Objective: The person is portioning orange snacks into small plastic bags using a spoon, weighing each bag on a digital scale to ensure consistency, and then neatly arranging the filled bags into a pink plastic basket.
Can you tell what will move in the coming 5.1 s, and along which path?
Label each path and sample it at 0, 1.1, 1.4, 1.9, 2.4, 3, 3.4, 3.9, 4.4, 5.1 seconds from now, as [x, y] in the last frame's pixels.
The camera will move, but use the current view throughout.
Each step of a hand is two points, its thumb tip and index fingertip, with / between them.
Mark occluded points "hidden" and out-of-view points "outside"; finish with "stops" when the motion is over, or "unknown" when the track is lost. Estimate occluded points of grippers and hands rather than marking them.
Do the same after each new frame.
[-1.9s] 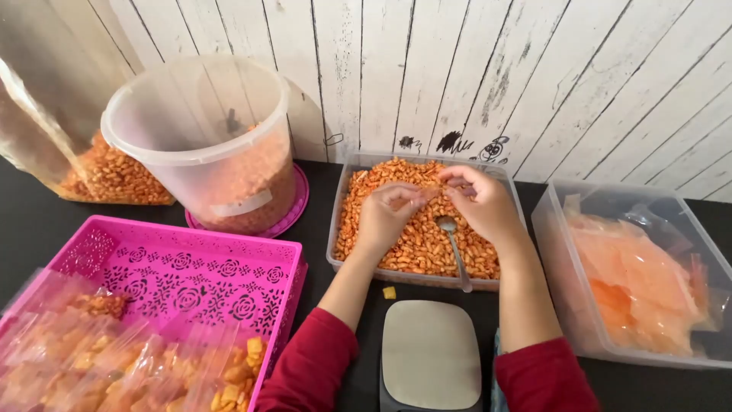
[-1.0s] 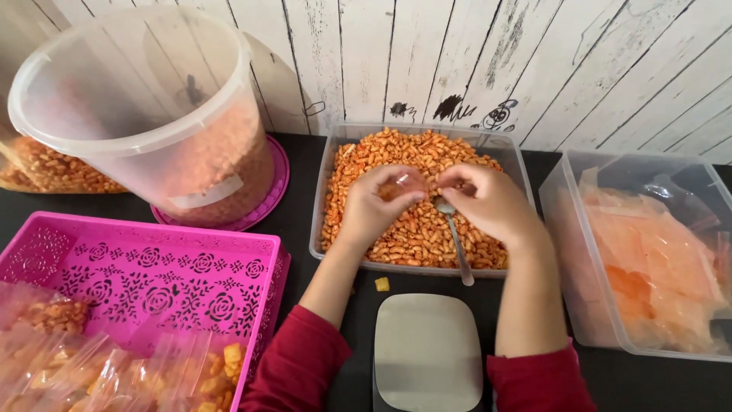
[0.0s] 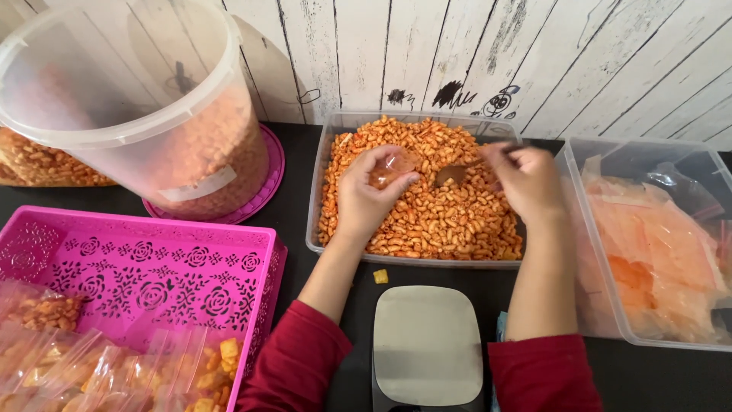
metal spoon: [478, 164] [489, 145] [488, 138] [469, 166] [497, 148] [485, 160] [471, 163] [495, 148] [497, 137] [450, 237]
small clear zip bag: [391, 169] [402, 175] [400, 174] [398, 172] [403, 173] [403, 172] [401, 173] [403, 175] [394, 173] [419, 229]
left hand: [424, 178]/[400, 149] [434, 195]/[411, 149] [430, 189]/[408, 149] [430, 186]/[407, 151] [431, 188]/[408, 152] [431, 189]/[406, 151] [429, 187]/[406, 150] [427, 191]/[408, 149] [403, 165]/[408, 144] [436, 208]/[429, 201]
right hand: [483, 148]/[481, 173] [520, 123]/[503, 136] [519, 121]/[505, 128] [478, 151]/[467, 160] [527, 128]/[513, 139] [502, 145]/[495, 155] [484, 148]/[473, 157] [524, 128]/[510, 137] [525, 125]/[512, 126] [441, 299]/[444, 238]

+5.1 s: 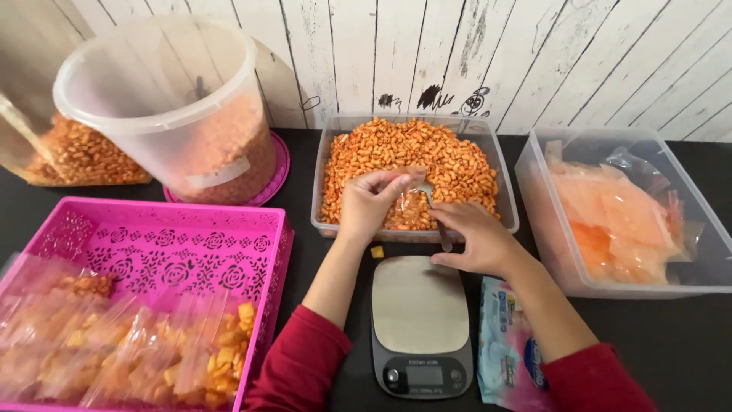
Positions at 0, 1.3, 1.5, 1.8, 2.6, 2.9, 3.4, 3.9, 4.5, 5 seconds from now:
small clear zip bag: [406, 200] [417, 302] [417, 302] [417, 302] [409, 302] [308, 286] [76, 271] [71, 282] [111, 284] [111, 284]
left hand: [418, 176]/[412, 173] [391, 266]/[379, 254] [395, 267]/[383, 254] [403, 269]/[391, 254] [403, 285]/[399, 277] [292, 281]/[293, 276] [53, 272]/[55, 270] [58, 300]/[42, 304] [225, 217]/[206, 222] [564, 211]/[555, 201]
right hand: [429, 261]/[429, 210] [467, 273]/[465, 264] [467, 273]/[463, 265] [466, 274]/[462, 266] [424, 282]/[422, 263] [317, 261]/[308, 252] [84, 265]/[68, 261] [95, 283]/[103, 258] [262, 214]/[262, 199] [610, 217]/[611, 206]

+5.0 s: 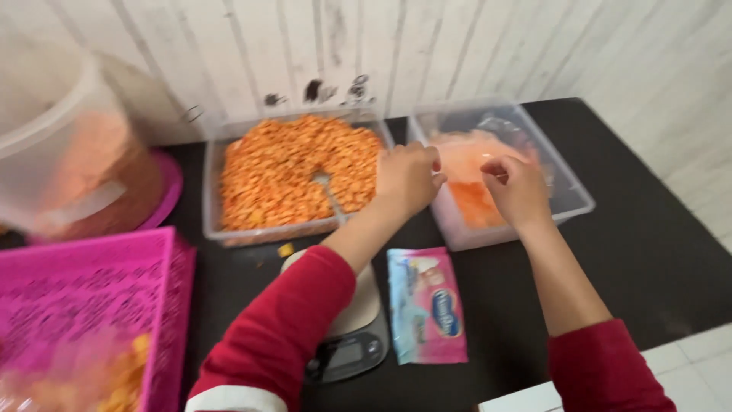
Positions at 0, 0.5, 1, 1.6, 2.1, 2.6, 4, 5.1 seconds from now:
metal spoon: [332, 198] [332, 198] [332, 198] [332, 198] [332, 198] [332, 198] [330, 149] [319, 116]
small clear zip bag: hidden hidden [465, 136] [296, 157] [292, 169] [281, 169] [274, 156] [273, 159]
left hand: [442, 177]/[432, 170] [489, 152]/[490, 158] [449, 139]/[454, 137] [295, 165]/[289, 164] [321, 192]/[287, 133] [312, 180]/[298, 152] [296, 164]/[269, 136] [298, 163]/[272, 141]
right hand: [482, 175]/[481, 166] [510, 180]/[513, 170] [491, 145]/[496, 133] [315, 148]/[302, 134] [301, 158]/[287, 157] [301, 161]/[286, 165] [330, 136]/[328, 148] [323, 98]/[320, 111]

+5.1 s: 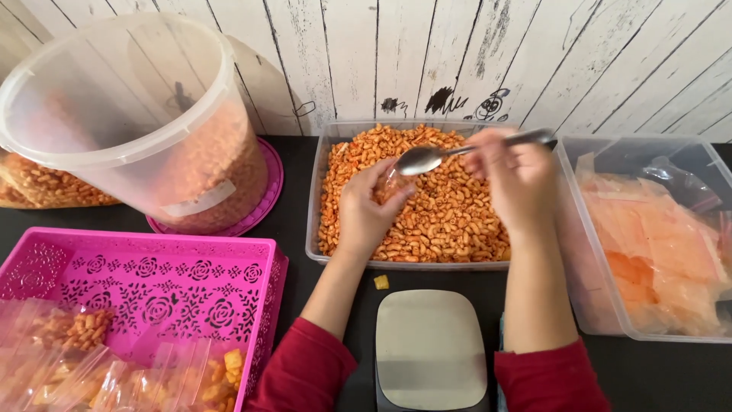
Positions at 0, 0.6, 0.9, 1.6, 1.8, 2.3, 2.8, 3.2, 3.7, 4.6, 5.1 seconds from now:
metal spoon: [469, 149] [462, 172] [480, 158] [467, 169] [456, 174] [479, 166] [448, 160] [470, 153] [446, 235] [453, 242] [453, 242]
small clear zip bag: [393, 183] [393, 180] [394, 181] [395, 179] [396, 178] [395, 180] [400, 187] [393, 182] [393, 196] [431, 334] [431, 356]
left hand: [421, 192]/[397, 162] [419, 189]/[393, 158] [413, 192]/[394, 159] [417, 190]/[394, 157] [417, 190]/[394, 157] [417, 191]/[394, 158] [425, 198]/[400, 157] [411, 186]/[397, 158] [393, 172]/[395, 159] [431, 314]/[435, 305] [402, 314]/[391, 289]
right hand: [485, 131]/[473, 143] [476, 155]/[464, 166] [501, 140]/[488, 153] [480, 154]/[475, 165] [461, 161]/[454, 173] [498, 147]/[487, 159] [450, 150]/[446, 157] [489, 148]/[482, 147] [439, 246]/[436, 229] [454, 313]/[450, 307] [476, 327]/[473, 307]

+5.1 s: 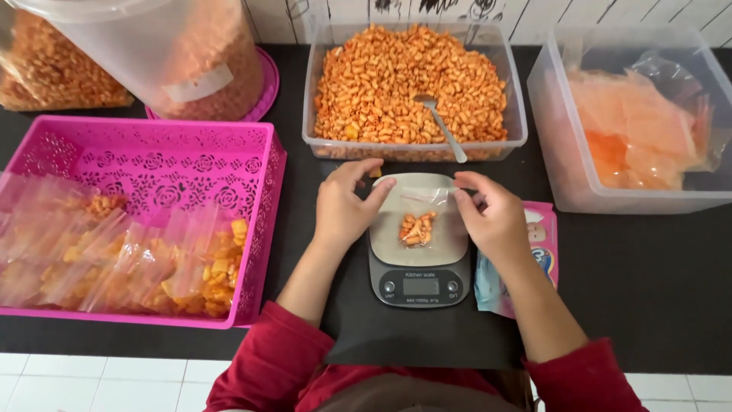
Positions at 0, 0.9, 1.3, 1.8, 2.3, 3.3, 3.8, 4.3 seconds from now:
small clear zip bag: [417, 222] [395, 208] [202, 177] [108, 199] [113, 209] stops
left hand: [390, 183]/[381, 162] [393, 192]/[391, 186] [167, 187]/[165, 179] [77, 201]/[85, 203] [70, 197]/[30, 199] [606, 138]/[617, 123] [607, 137]/[613, 141] [649, 93]/[643, 97]
right hand: [458, 193]/[456, 176] [412, 197]/[411, 169] [208, 152]/[202, 148] [111, 175]/[105, 180] [100, 161]/[94, 147] [697, 126]/[699, 114] [678, 138]/[668, 131] [657, 165]/[627, 163]

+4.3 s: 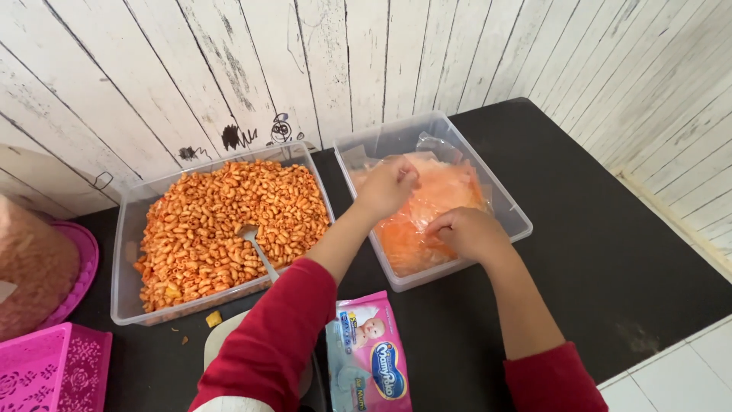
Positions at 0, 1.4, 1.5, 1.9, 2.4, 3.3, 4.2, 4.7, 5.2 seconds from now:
metal spoon: [261, 252] [261, 252] [261, 252] [261, 252] [261, 252] [257, 247] [244, 200] [261, 172] [224, 174]
small clear zip bag: hidden [400, 158] [386, 156] [332, 187] [192, 230] [166, 224] [166, 223] [186, 223] [180, 222]
left hand: [417, 175]/[418, 177] [385, 168]/[378, 159] [378, 167]/[371, 149] [322, 189]/[315, 181] [210, 235]/[181, 210] [185, 222]/[159, 203] [188, 220]/[160, 204] [204, 231]/[179, 204] [204, 225]/[175, 205]
right hand: [442, 233]/[426, 235] [447, 195]/[451, 197] [445, 202]/[451, 201] [380, 177]/[382, 165] [198, 224]/[189, 207] [256, 263]/[267, 250] [245, 185]/[245, 201] [274, 152]/[268, 165] [235, 157]/[236, 167]

